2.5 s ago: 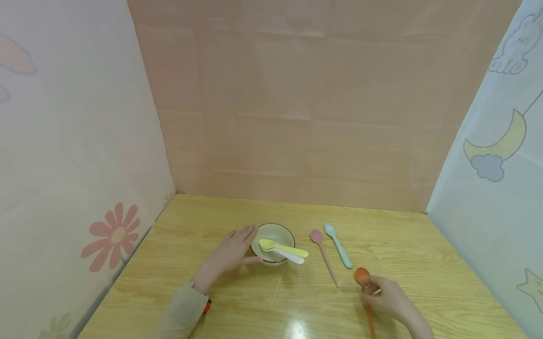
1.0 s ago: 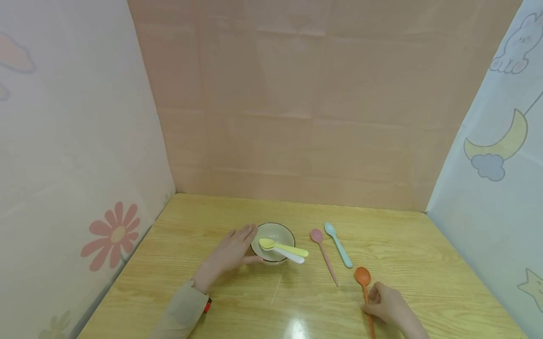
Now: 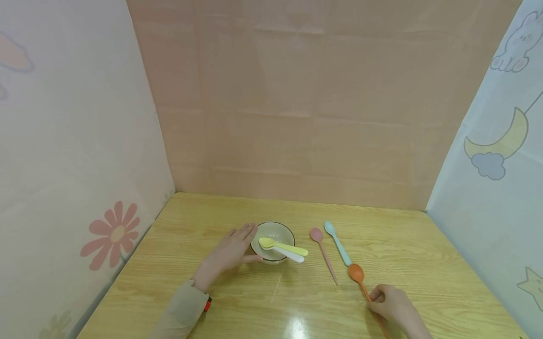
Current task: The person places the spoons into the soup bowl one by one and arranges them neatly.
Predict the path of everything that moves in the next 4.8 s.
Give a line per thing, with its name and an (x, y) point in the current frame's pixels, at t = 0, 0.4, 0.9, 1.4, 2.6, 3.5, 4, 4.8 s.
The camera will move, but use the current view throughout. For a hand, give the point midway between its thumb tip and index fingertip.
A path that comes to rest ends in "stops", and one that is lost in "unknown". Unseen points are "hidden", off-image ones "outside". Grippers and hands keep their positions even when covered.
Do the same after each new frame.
orange spoon: (368, 299) (370, 295) (372, 281) (364, 265) (337, 241) (319, 235) (312, 236) (303, 235)
right hand: (375, 309) (378, 304) (378, 287) (370, 272) (346, 249) (327, 241) (317, 241) (308, 240)

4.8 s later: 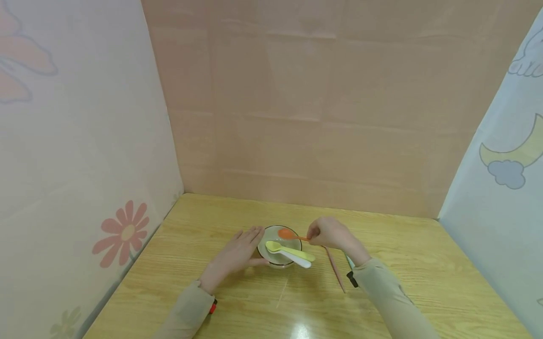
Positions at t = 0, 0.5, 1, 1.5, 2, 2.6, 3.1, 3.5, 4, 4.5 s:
orange spoon: (310, 240) (305, 242) (300, 243) (297, 244) stops
right hand: (315, 245) (310, 246) (306, 247) (300, 248) (299, 249) (299, 251) (299, 250) (300, 249) (309, 247) (317, 247)

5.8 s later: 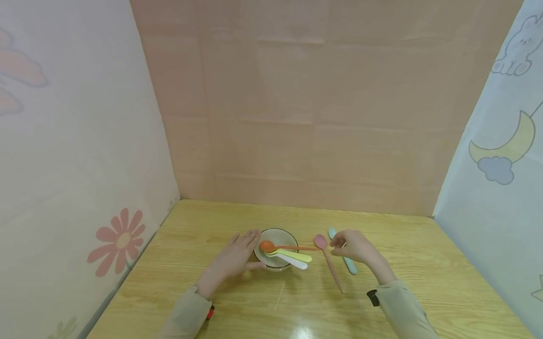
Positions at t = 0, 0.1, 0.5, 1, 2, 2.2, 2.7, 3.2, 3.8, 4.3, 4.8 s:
light blue spoon: (343, 252) (343, 252) (343, 252) (343, 252) (343, 252) (343, 252) (341, 250) (342, 249) (343, 248) (345, 242) (341, 233)
right hand: (337, 254) (339, 255) (345, 256) (351, 258) (354, 263) (354, 263) (353, 264) (355, 264) (359, 264) (362, 258) (360, 248)

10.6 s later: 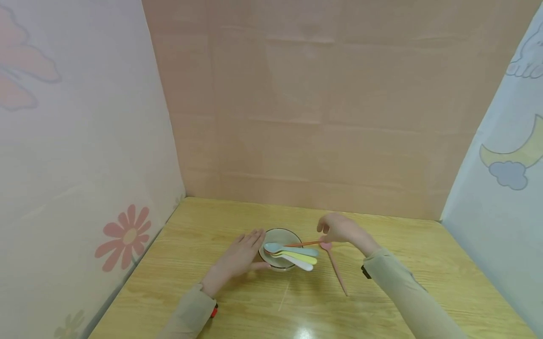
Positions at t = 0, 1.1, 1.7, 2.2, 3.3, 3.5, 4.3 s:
right hand: (325, 241) (342, 252) (345, 259) (344, 268) (343, 280) stops

